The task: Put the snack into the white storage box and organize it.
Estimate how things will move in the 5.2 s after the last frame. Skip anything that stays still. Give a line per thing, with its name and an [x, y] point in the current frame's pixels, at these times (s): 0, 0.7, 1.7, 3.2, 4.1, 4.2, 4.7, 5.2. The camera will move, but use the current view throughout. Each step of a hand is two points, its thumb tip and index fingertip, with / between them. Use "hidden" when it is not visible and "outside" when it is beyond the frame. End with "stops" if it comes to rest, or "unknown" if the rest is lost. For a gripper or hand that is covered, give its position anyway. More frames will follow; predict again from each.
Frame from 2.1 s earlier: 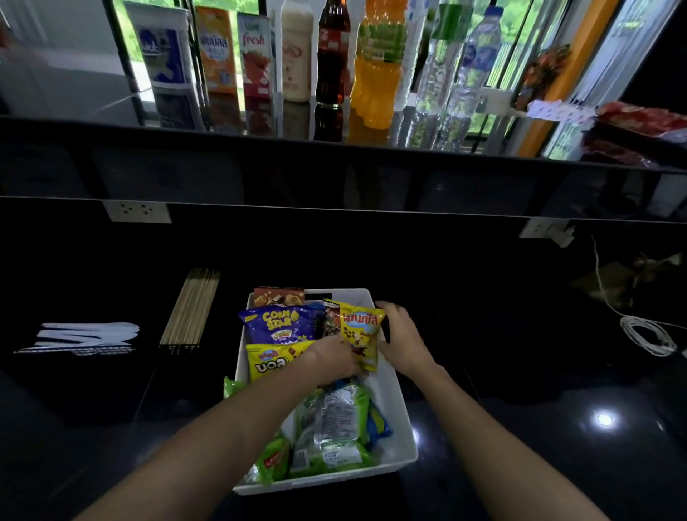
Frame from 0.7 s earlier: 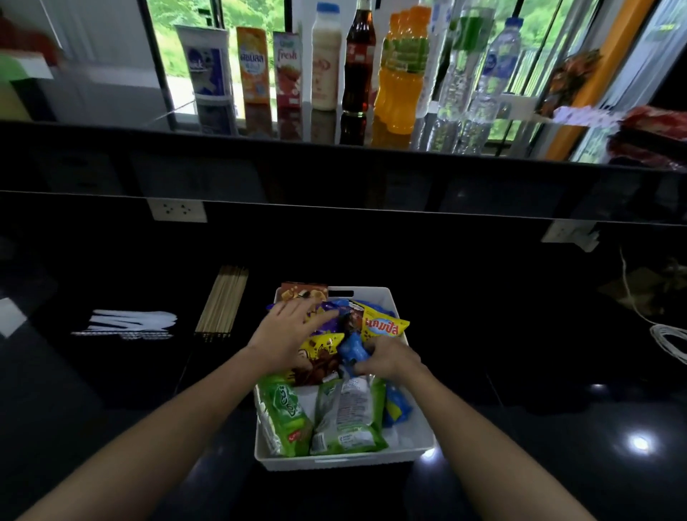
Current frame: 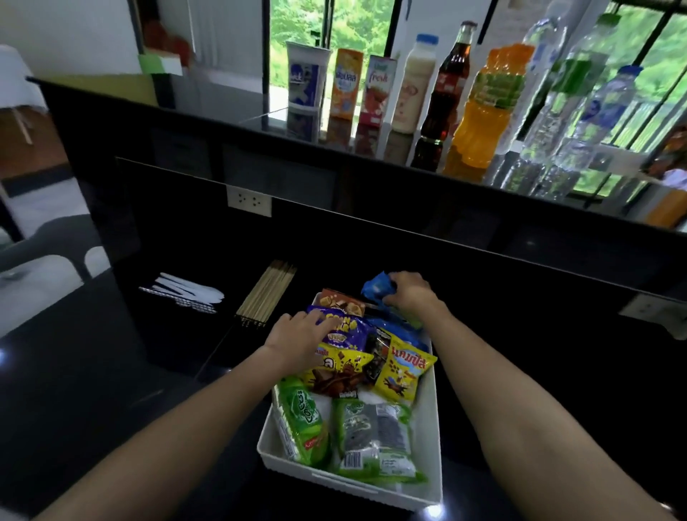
white plastic storage box: [356, 414] [356, 414] [356, 414] [360, 411] [361, 427] stops
blue snack packet: [384, 294] [386, 308] stops
green snack bag: [375, 440] [377, 443] [375, 410] [402, 388] [379, 378] [380, 372] [394, 361] [381, 381]
green snack bag: [302, 419] [302, 419] [302, 419] [302, 419] [312, 427] [311, 422] [312, 416] [320, 385]
left hand: [326, 350]/[340, 307] [326, 342]/[330, 319] [314, 350]/[323, 326] [401, 376]/[414, 346] [333, 429]/[315, 391] [328, 413]/[317, 401] [322, 398]/[340, 397] [326, 372]/[345, 379]
right hand: [385, 300]/[389, 276] [375, 433]/[364, 416] [369, 400]/[377, 359] [416, 451]/[428, 409] [387, 422]/[377, 357] [385, 418]/[374, 354] [363, 385]/[375, 380] [405, 382]/[397, 355]

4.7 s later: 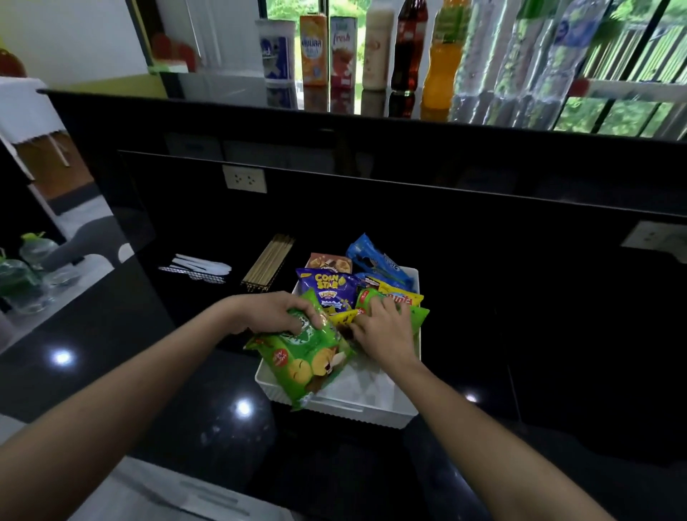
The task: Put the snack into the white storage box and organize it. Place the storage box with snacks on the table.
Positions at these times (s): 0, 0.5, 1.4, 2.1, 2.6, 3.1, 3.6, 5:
white plastic storage box: [343, 357] [343, 357] [346, 349] [326, 369] [288, 461] [67, 430] outside [123, 65]
blue snack packet: [376, 261] [376, 261] [376, 261] [376, 261] [376, 261] [376, 261] [376, 261] [173, 2]
green snack bag: [389, 312] [379, 331] [392, 354] stops
green snack bag: [302, 352] [318, 335] [322, 363] stops
left hand: [302, 331]/[319, 330] [314, 316]/[333, 322] [310, 344]/[287, 327] [262, 364]/[270, 334] [201, 459]/[211, 409] outside outside [37, 10]/[65, 28]
right hand: [350, 327]/[362, 324] [389, 322]/[381, 299] [401, 359]/[437, 331] [403, 415]/[417, 355] [385, 514]/[398, 430] [217, 391]/[227, 342] [42, 86]/[54, 91] outside

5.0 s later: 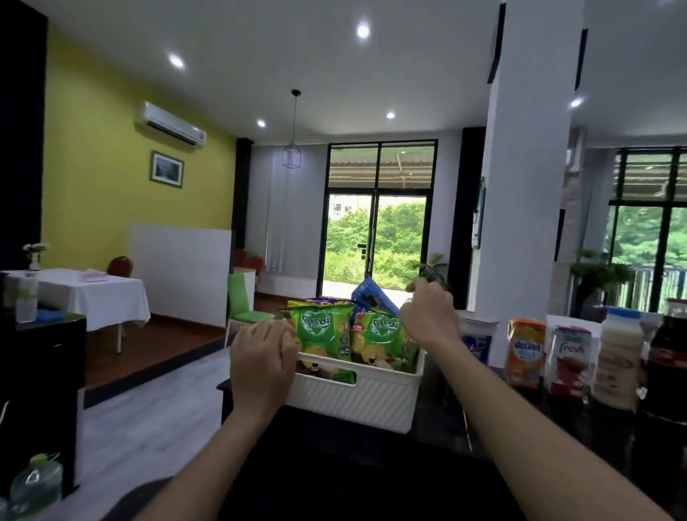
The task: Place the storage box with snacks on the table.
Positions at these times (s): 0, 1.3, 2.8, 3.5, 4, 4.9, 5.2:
white plastic storage box: [349, 381] [344, 375] [336, 374] stops
blue snack packet: [376, 297] [346, 306] stops
green snack bag: [383, 342] [383, 342] [391, 337] [370, 336] [388, 325] [367, 343] [367, 343]
green snack bag: [320, 333] [320, 333] [327, 326] [307, 329] [310, 322] stops
yellow snack packet with red lettering: outside outside outside outside outside [406, 318] [403, 315]
yellow and brown snack bag: outside outside outside outside outside outside [344, 312]
left hand: [284, 327]/[292, 335] [284, 333]/[284, 341] [325, 310]/[323, 283] [292, 305]/[319, 312] [306, 305]/[295, 302] [332, 287]/[338, 290] [327, 300]/[338, 311]
right hand: [413, 306]/[411, 288] [380, 290]/[381, 288] [406, 310]/[403, 305] [382, 311]/[372, 310] [391, 299]/[400, 304] [396, 313]/[400, 312] [398, 310]/[393, 313]

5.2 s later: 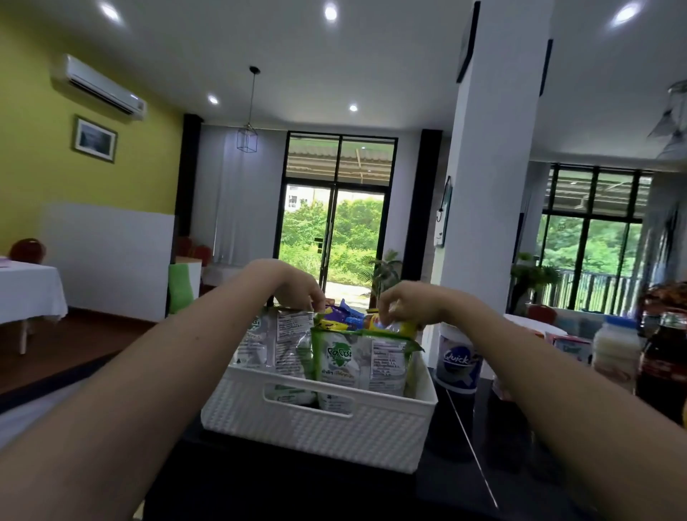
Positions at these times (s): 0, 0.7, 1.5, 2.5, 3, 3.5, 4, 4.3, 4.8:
yellow snack packet with red lettering: [395, 325] [404, 332] [385, 332] [379, 328] [391, 346] [381, 330] [379, 337] [383, 338] [378, 335]
yellow and brown snack bag: [322, 320] [280, 297] [286, 286] hidden hidden [324, 325] stops
purple Corn Star snack bag: [336, 315] [336, 315] [336, 315] [336, 315] [337, 325] [337, 321] [299, 289] [318, 294] [339, 327]
left hand: [301, 305]/[315, 319] [277, 288]/[297, 294] [290, 258]/[298, 262] [297, 293]/[291, 305] [314, 308]/[322, 309] [300, 309]/[307, 318] [294, 264]/[298, 271] [283, 264]/[283, 277] [316, 318]/[335, 314]
right hand: [389, 318]/[383, 323] [410, 308]/[401, 312] [371, 305]/[365, 302] [365, 309]/[369, 318] [396, 294]/[392, 327] [394, 331]/[390, 327] [391, 337]/[393, 330] [393, 337]/[395, 329] [391, 337]/[391, 325]

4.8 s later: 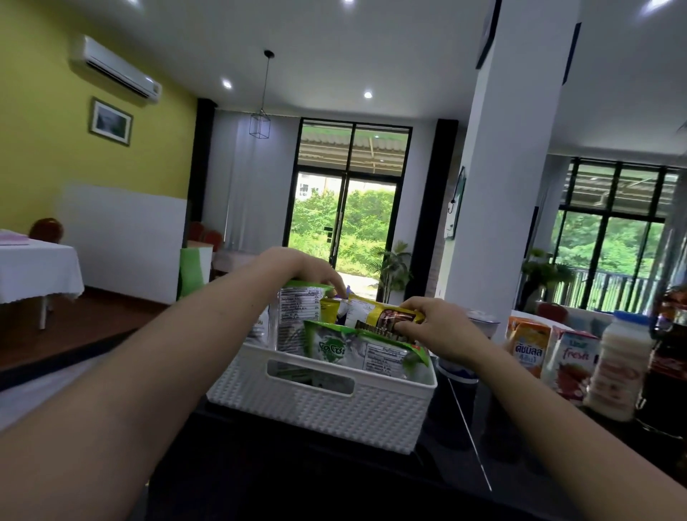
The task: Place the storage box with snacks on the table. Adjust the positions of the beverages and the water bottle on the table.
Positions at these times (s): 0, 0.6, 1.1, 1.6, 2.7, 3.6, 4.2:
green snack bag: [363, 352] [352, 333] [368, 328] [375, 331] stops
green snack bag: [290, 317] [286, 321] [309, 316] [291, 310] stops
purple Corn Star snack bag: [341, 306] hidden hidden hidden hidden [354, 291] [354, 291]
white and blue noodle cup: [467, 354] [467, 354] [467, 354] [467, 354] [467, 354] [466, 339] [473, 325]
orange drink carton: [527, 346] [527, 346] [527, 346] [527, 346] [527, 346] [527, 346] [541, 361]
left hand: [320, 300]/[340, 297] [258, 347]/[293, 283] [287, 342]/[326, 272] [292, 368]/[287, 329] [412, 357]/[415, 333] [489, 363]/[439, 318] [536, 326]/[534, 306]
right hand: [395, 321]/[395, 309] [362, 357]/[371, 315] [372, 346]/[382, 287] [382, 396]/[386, 361] [510, 423]/[490, 375] [613, 353]/[608, 331] [597, 339]/[557, 320]

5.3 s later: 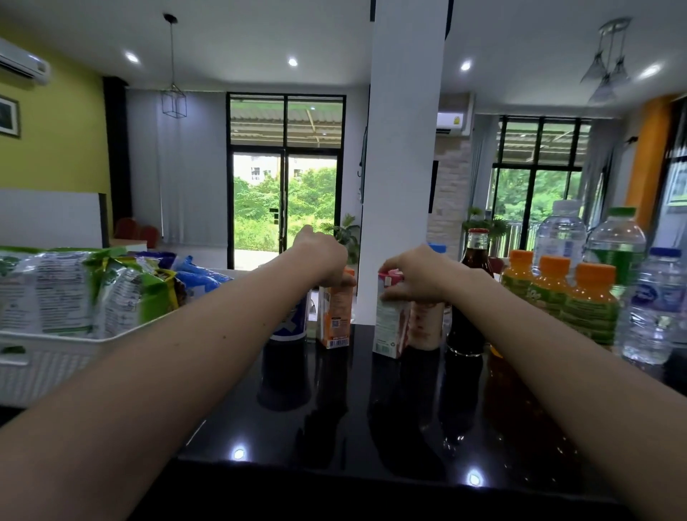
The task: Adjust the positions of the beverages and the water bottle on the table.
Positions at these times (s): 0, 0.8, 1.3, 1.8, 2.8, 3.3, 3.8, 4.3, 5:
orange drink carton: [336, 310] [336, 307] [337, 309] [374, 326] stops
left hand: [357, 281]/[322, 269] [350, 291]/[341, 261] [358, 293]/[343, 262] [418, 236]/[414, 216] [448, 243]/[434, 243] [448, 247]/[440, 240] [441, 246]/[438, 241] [437, 247]/[434, 236] [490, 394]/[443, 359]
right hand: [378, 296]/[377, 267] [388, 286]/[386, 280] [383, 278]/[375, 256] [486, 207]/[468, 190] [459, 235]/[465, 232] [463, 233]/[473, 237] [473, 239]/[477, 244] [476, 243]/[478, 243] [571, 273]/[564, 268]

